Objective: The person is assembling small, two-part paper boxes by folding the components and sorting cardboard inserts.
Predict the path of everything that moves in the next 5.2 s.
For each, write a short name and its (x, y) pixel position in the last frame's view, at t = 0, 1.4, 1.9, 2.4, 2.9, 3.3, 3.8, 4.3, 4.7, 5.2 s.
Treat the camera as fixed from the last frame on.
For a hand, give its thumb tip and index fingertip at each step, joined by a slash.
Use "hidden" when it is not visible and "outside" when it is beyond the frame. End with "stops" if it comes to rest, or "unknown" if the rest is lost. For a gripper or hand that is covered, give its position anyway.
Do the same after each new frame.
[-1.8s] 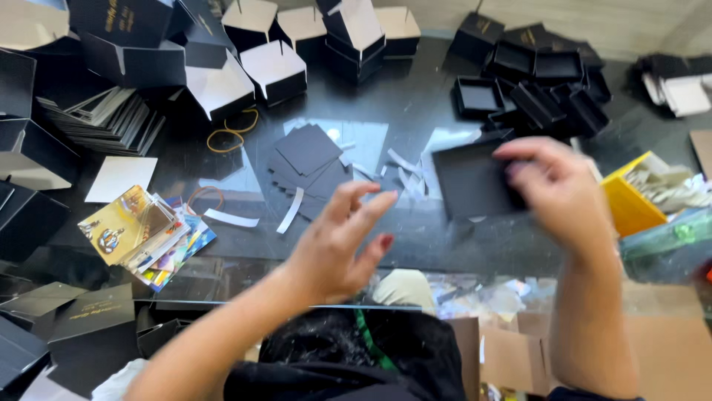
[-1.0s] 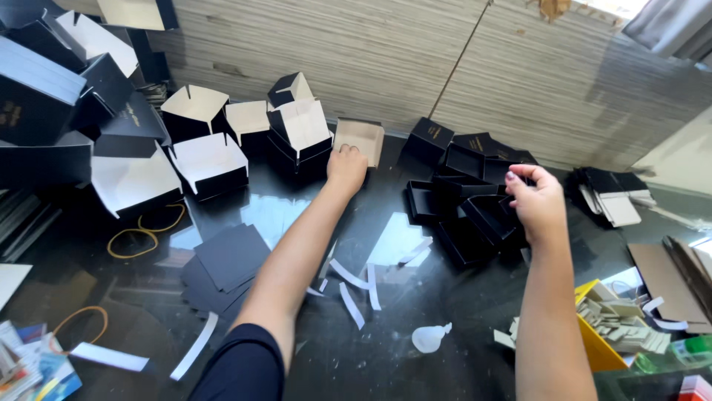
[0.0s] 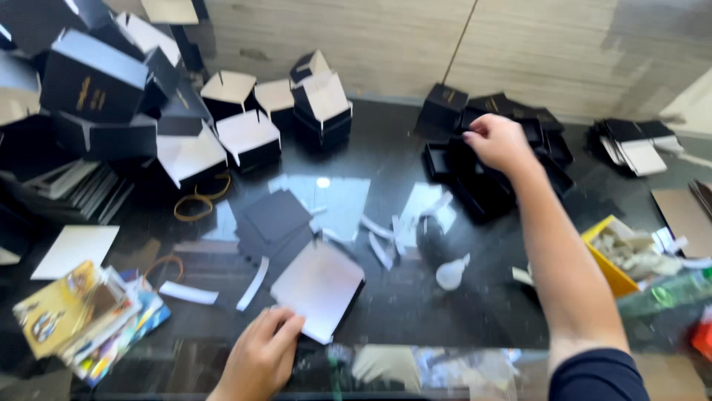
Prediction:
stack of black-and-white box blanks: (318, 290) (363, 136) stops
black box blank with white inside: hidden (339, 326) (344, 338) (326, 350) (322, 320) outside outside outside outside (316, 387)
left hand: (289, 331)/(299, 321) (327, 383)/(327, 360) outside (290, 393)/(295, 347) outside/(275, 340) outside/(286, 366) outside outside outside/(304, 380) (295, 392)/(289, 352)
right hand: (466, 137)/(472, 130) (365, 291)/(356, 287) (353, 302)/(350, 299) (344, 306)/(341, 277) (325, 381)/(307, 361) outside outside outside outside/(327, 371) (335, 368)/(338, 335)

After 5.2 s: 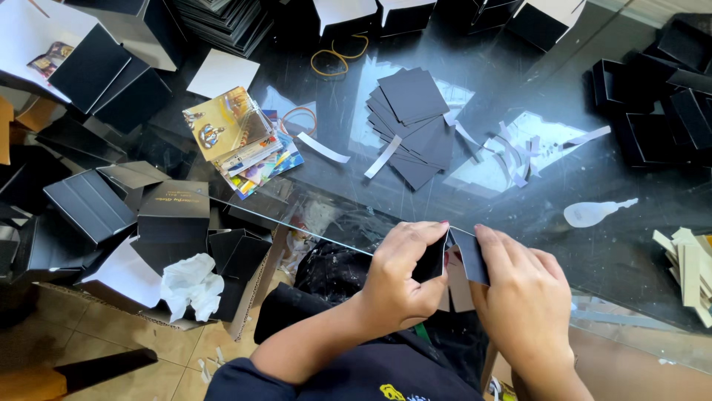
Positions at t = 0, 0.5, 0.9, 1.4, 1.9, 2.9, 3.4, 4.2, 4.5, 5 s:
black box blank with white inside: (454, 267) (462, 268) (466, 283) (458, 290) (460, 311) (466, 317) (464, 319) (459, 285) (452, 263) (445, 256)
left hand: (440, 264)/(446, 228) (449, 264)/(457, 235) (463, 279)/(466, 252) (457, 281)/(463, 257) (461, 297)/(468, 274) (459, 317)/(472, 284) (461, 328)/(472, 284) (426, 267)/(455, 243) (425, 236)/(423, 236) (428, 216)/(436, 212)
right hand: (467, 257)/(479, 230) (478, 246)/(475, 236) (479, 264)/(483, 262) (471, 310)/(471, 269) (451, 342)/(475, 290) (456, 354)/(484, 294) (452, 356)/(481, 297) (436, 318)/(485, 254) (453, 274)/(477, 239) (467, 220)/(455, 211)

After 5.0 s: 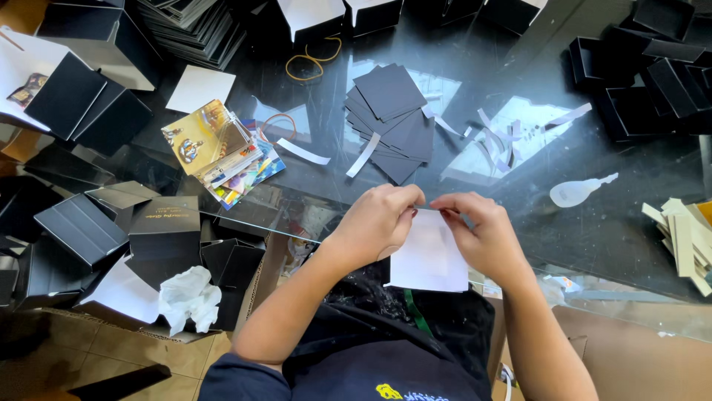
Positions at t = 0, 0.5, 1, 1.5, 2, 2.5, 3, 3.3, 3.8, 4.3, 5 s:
black box blank with white inside: (428, 250) (431, 253) (427, 250) (422, 248) (424, 242) (424, 252) (427, 254) (420, 262) (428, 259) (422, 245) (427, 249)
left hand: (408, 212)/(416, 208) (409, 220)/(412, 225) (421, 217)/(432, 188) (411, 200)/(417, 208) (405, 202)/(407, 205) (409, 215)/(406, 216) (401, 223)/(391, 201) (411, 213)/(422, 200) (424, 207)/(434, 202) (387, 209)/(388, 210) (407, 202)/(419, 197)
right hand: (448, 213)/(434, 204) (440, 220)/(446, 227) (453, 214)/(450, 209) (446, 213)/(435, 209) (445, 206)/(441, 202) (442, 220)/(441, 212) (455, 214)/(455, 209) (451, 229)/(449, 227) (456, 208)/(460, 210) (458, 221)/(460, 197) (456, 201)/(445, 196)

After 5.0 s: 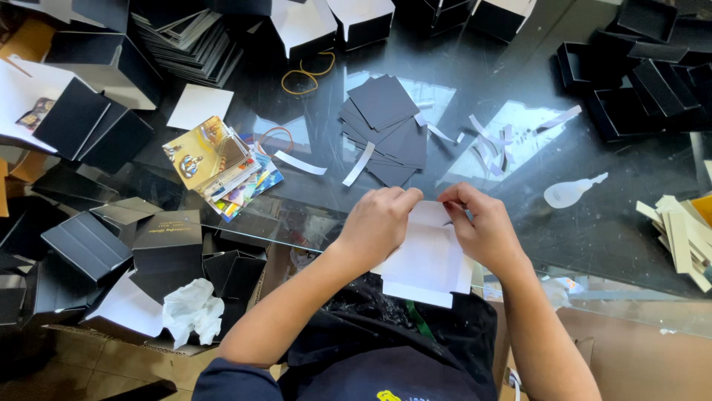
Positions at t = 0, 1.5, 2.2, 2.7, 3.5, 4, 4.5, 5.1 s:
black box blank with white inside: (424, 253) (453, 285) (458, 300) (460, 309) (456, 301) (454, 293) (440, 255) (449, 220)
left hand: (403, 208)/(415, 203) (415, 264)/(435, 254) (437, 286)/(454, 274) (442, 301)/(458, 283) (443, 275)/(448, 269) (434, 266)/(447, 264) (394, 234)/(387, 188) (228, 162)/(220, 149)
right hand: (451, 205)/(440, 200) (469, 300)/(478, 275) (464, 329)/(469, 309) (461, 337)/(466, 317) (452, 313)/(456, 302) (453, 309)/(454, 305) (485, 220)/(487, 237) (519, 203)/(528, 201)

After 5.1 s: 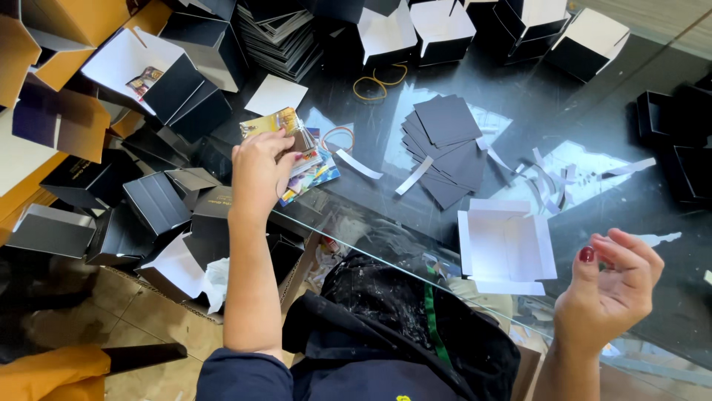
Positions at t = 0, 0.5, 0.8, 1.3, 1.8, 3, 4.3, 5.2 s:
grey-brown cardboard strip: (298, 140) (299, 146) (301, 143) (299, 143) (286, 132) (381, 194) (552, 255) (639, 294)
left hand: (298, 152)/(292, 138) (298, 158)/(295, 145) (297, 149)/(295, 143) (284, 148)/(296, 141) (269, 132)/(273, 129) (358, 212)/(366, 190) (469, 255)/(466, 239) (455, 248)/(457, 233)
right hand: (585, 244)/(594, 243) (583, 255)/(590, 258) (578, 261)/(587, 263) (576, 268)/(584, 271) (585, 280)/(590, 281) (539, 297)/(541, 293) (585, 266)/(580, 275) (627, 289)/(630, 282)

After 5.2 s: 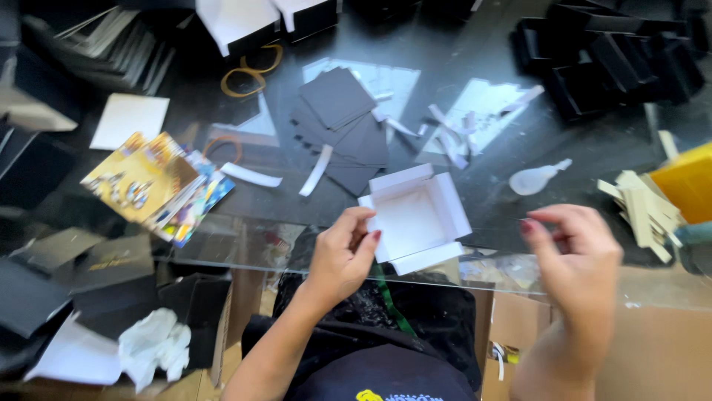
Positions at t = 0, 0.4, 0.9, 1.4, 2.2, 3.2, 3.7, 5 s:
grey-brown cardboard strip: (545, 226) outside outside hidden hidden hidden hidden hidden
bundle of cardboard strips: hidden hidden hidden outside (545, 253) (536, 252) (551, 253) (519, 242)
left hand: (374, 234)/(372, 216) (352, 227)/(349, 210) (345, 237)/(348, 231) unknown
right hand: (535, 223)/(536, 215) outside outside outside (539, 255)/(544, 252) (520, 266)/(524, 250) (563, 255)/(568, 249) (520, 260)/(517, 229)

